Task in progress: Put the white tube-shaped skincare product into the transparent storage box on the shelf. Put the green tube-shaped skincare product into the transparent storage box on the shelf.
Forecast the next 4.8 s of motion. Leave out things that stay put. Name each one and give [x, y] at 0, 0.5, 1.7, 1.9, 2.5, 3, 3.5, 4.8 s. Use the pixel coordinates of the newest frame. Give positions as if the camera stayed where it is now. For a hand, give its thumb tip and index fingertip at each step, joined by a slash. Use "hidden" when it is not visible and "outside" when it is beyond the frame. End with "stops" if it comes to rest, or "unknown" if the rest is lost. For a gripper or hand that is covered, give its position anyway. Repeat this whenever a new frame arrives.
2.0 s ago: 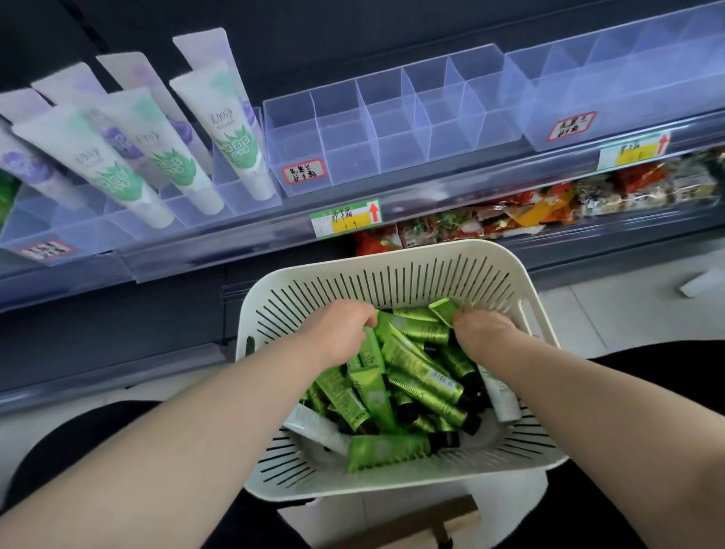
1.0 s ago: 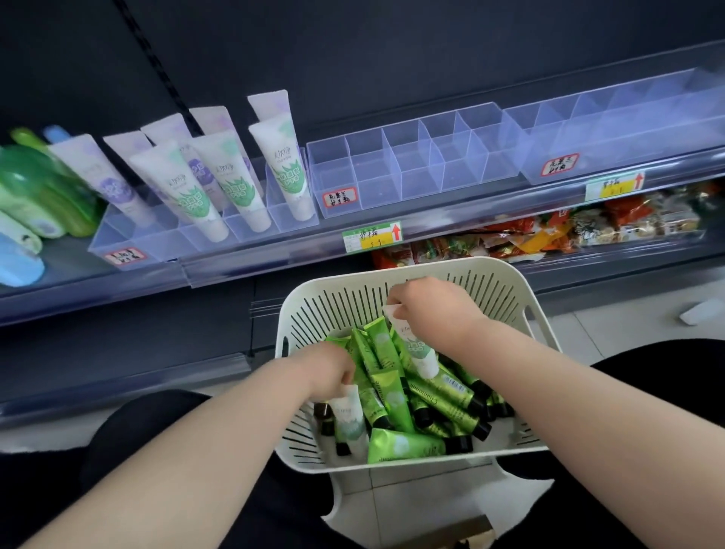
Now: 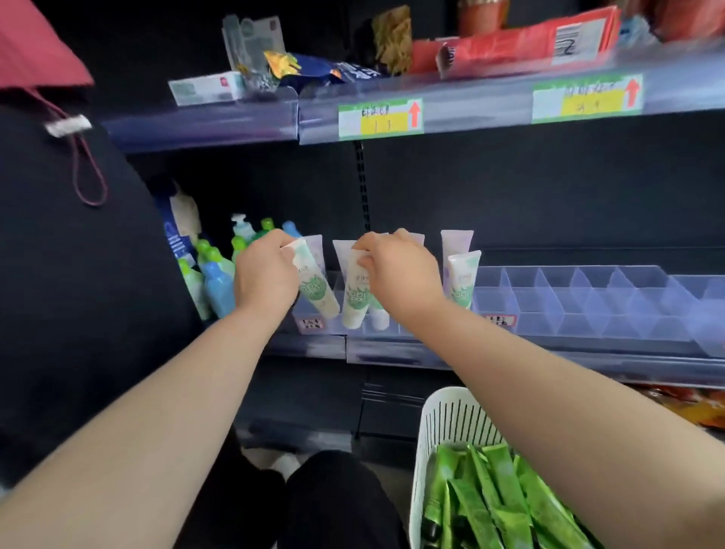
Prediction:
white tube with green leaf print: [357, 289] [344, 291] stops
left hand: [277, 244]/[293, 245] [286, 247]/[296, 243] [445, 279]/[460, 275] [512, 348]/[526, 348] [530, 347]/[546, 317] [530, 335]/[536, 297] [538, 348]/[548, 314] [498, 474]/[502, 470]
right hand: [370, 251]/[357, 244] [356, 260]/[341, 255] [509, 344]/[477, 322] [576, 380]/[549, 362] [598, 365]/[593, 316] [608, 339]/[617, 307] [612, 367]/[616, 330] [542, 523]/[543, 501]

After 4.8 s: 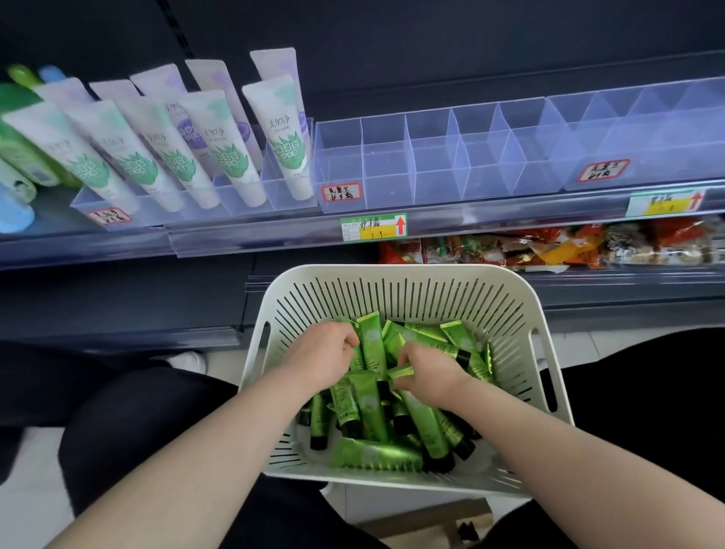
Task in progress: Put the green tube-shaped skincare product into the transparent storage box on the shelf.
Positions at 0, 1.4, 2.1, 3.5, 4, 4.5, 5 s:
green tube with black cap: [343, 398] [564, 14] [552, 58] [528, 71] stops
green tube with black cap: [421, 417] [608, 64] [591, 45] [558, 84] stops
left hand: [351, 345]/[359, 340] outside [529, 27]/[546, 28] [441, 183]/[451, 161] [361, 310]/[368, 296] [367, 317]/[371, 301] [375, 332]/[397, 321]
right hand: [393, 379]/[399, 359] outside outside [488, 235]/[479, 219] [442, 333]/[416, 315] [435, 341]/[420, 316] [449, 312]/[448, 297]

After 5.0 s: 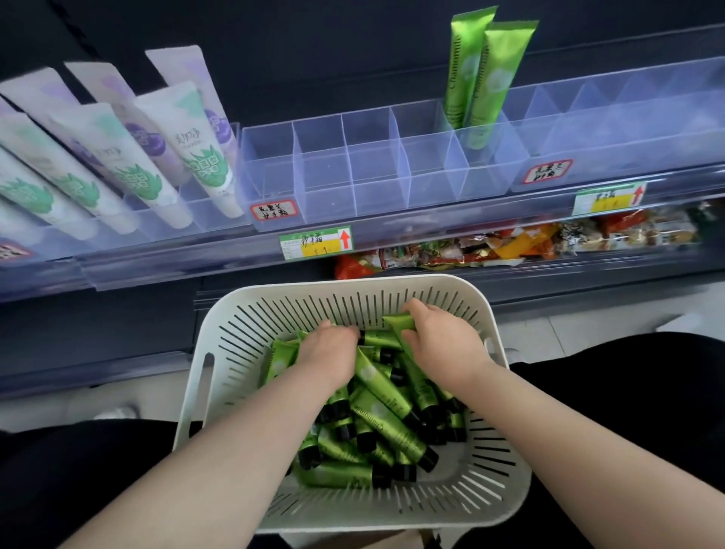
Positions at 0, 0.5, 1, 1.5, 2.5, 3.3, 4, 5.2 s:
green tube with black cap: [381, 385] [377, 367] [386, 242] [417, 52] [410, 78] stops
green tube with black cap: [412, 362] [416, 330] [462, 236] [495, 72] [450, 49] [431, 90] [434, 82] [434, 82]
left hand: [331, 350]/[354, 334] [367, 339]/[366, 336] [367, 185]/[377, 189] outside [378, 33]/outside [366, 45]/[387, 19] [345, 248]/[358, 231] [294, 345]/[296, 328]
right hand: [403, 326]/[402, 309] [413, 311]/[409, 294] [484, 201]/[476, 180] [547, 3]/outside outside [462, 23]/outside [414, 274]/[400, 254] [360, 363]/[360, 331]

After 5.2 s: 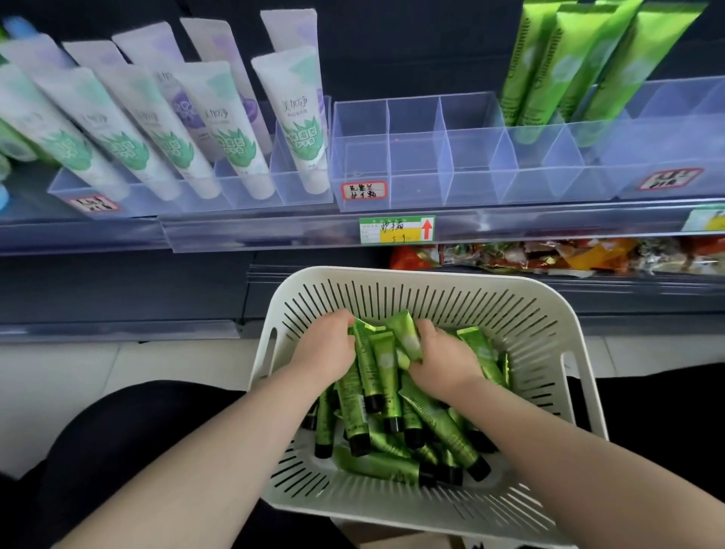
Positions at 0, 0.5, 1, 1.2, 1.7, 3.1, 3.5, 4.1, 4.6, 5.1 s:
green tube with black cap: [387, 377] [387, 377] [394, 373] [406, 353] [503, 106] [462, 62] stops
green tube with black cap: [407, 338] [439, 357] [453, 359] [472, 332] [561, 147] [497, 49] [485, 64] [485, 89] stops
left hand: [352, 331]/[353, 314] [364, 342]/[354, 328] [400, 332]/[400, 328] [409, 303]/[416, 294] [458, 45]/[491, 10] [424, 59]/[445, 42] [429, 70]/[451, 56] [438, 94]/[458, 79] [395, 288]/[407, 272] [346, 339]/[355, 319]
right hand: [416, 358]/[418, 325] [430, 341]/[437, 320] [453, 327]/[446, 318] [480, 299]/[472, 289] [632, 56]/[610, 46] outside outside [533, 28]/[517, 8] [455, 295]/[449, 281] [398, 353]/[393, 321]

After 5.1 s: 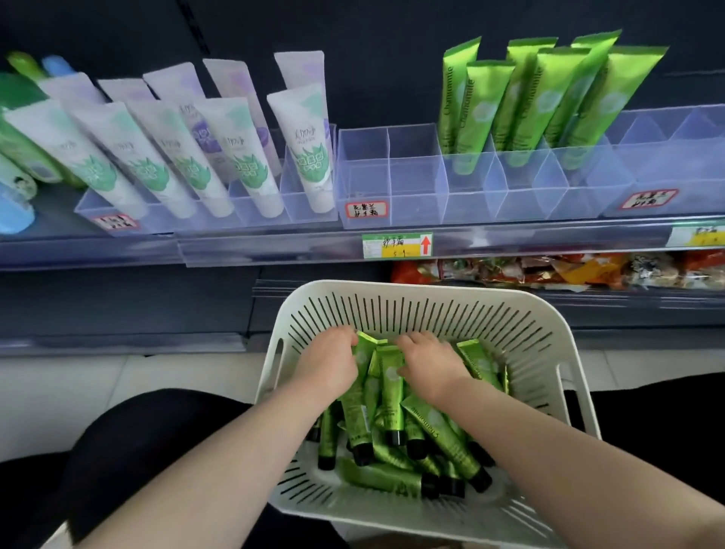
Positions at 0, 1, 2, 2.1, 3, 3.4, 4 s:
green tube with black cap: [356, 419] [363, 425] [407, 330] [407, 308] [412, 93] [397, 104] [397, 104]
green tube with black cap: [392, 391] [421, 384] [470, 327] [478, 306] [504, 122] [485, 117] [418, 102]
left hand: [349, 351]/[358, 332] [372, 402]/[356, 374] [415, 303]/[407, 302] [414, 276]/[412, 255] [399, 47]/[413, 34] [384, 65]/[402, 25] [356, 118]/[383, 90]
right hand: [400, 364]/[395, 334] [429, 351]/[417, 338] [480, 300]/[466, 283] [493, 280]/[478, 262] [538, 59]/[515, 40] [516, 52]/[495, 33] [439, 45]/[420, 25]

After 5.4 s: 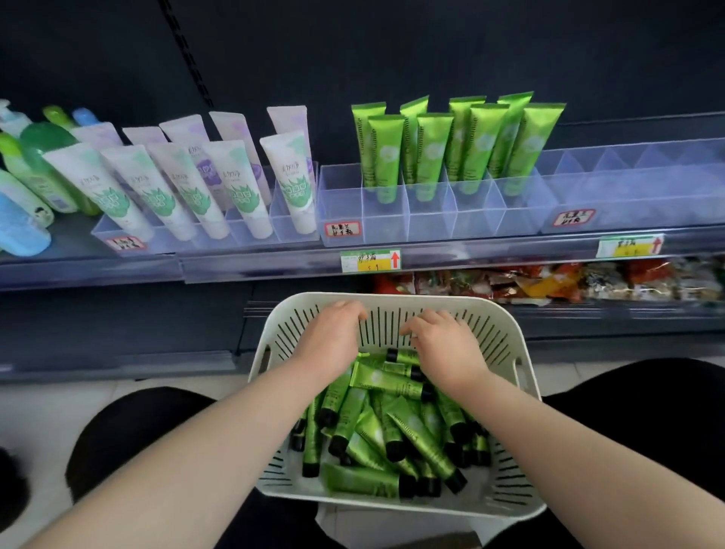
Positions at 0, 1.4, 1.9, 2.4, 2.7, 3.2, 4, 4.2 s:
green tube with black cap: [389, 381] [374, 364] [378, 364] [369, 311] [352, 186] [338, 130] [332, 143] [324, 139]
green tube with black cap: hidden [413, 363] [415, 358] [426, 308] [434, 199] [397, 149] [373, 141] [355, 133]
left hand: [345, 327]/[365, 309] [337, 364]/[347, 351] [361, 372]/[362, 368] [376, 288]/[371, 272] [348, 150]/[352, 130] [328, 97]/[339, 93] [307, 115]/[329, 99] [305, 156]/[320, 147]
right hand: [420, 336]/[399, 325] [406, 357]/[404, 341] [408, 348]/[409, 337] [427, 286]/[420, 267] [441, 164]/[432, 141] [404, 114]/[394, 93] [378, 104]/[372, 82] [361, 96]/[355, 74]

